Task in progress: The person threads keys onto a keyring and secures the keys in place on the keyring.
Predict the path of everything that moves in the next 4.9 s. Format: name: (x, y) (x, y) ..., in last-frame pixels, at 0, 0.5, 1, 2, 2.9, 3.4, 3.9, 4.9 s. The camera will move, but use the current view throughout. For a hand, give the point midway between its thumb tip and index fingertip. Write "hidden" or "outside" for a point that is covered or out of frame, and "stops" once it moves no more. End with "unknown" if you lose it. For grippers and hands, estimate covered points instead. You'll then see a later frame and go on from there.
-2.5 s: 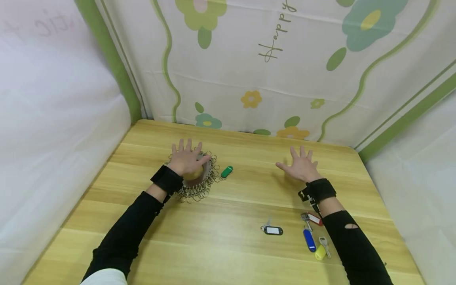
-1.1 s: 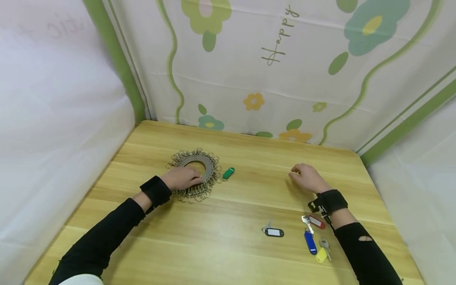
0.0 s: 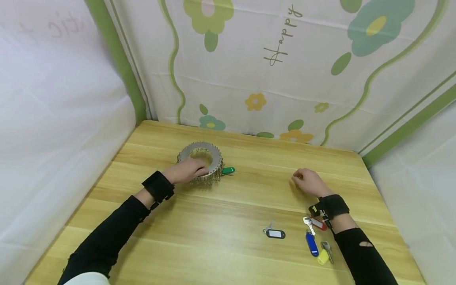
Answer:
metal key organizer disc with rings and green tag: (199, 160) (204, 148) (218, 149) (198, 158) (195, 162) stops
key with black tag: (274, 233) (274, 233) (274, 233) (274, 233) (274, 233) (272, 232) (267, 226) (264, 207)
left hand: (203, 174) (209, 162) (220, 160) (197, 168) (203, 176) (205, 170) (207, 168) (218, 170)
right hand: (294, 178) (295, 179) (295, 179) (295, 181) (277, 212) (270, 236) (268, 231) (261, 212)

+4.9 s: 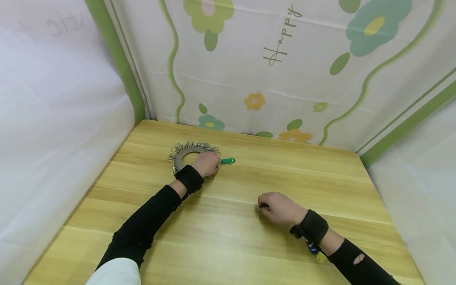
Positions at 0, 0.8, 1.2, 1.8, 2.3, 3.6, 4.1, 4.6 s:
key with black tag: (264, 206) (263, 187) (263, 181) (257, 174) (251, 168) (252, 167) (254, 171) (251, 170)
left hand: (217, 169) (218, 169) (217, 169) (218, 166) (218, 169) (231, 163) (229, 165) (223, 167)
right hand: (261, 211) (260, 190) (260, 184) (252, 177) (247, 170) (250, 159) (246, 165) (244, 165)

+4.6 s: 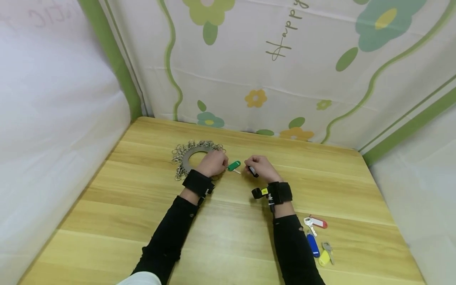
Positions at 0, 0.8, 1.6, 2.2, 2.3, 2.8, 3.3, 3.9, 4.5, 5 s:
key with black tag: (252, 170) (253, 170) (248, 169) (238, 161) (238, 161) (236, 161) stops
right hand: (245, 165) (246, 164) (240, 164) (231, 162) (231, 161) (228, 162) stops

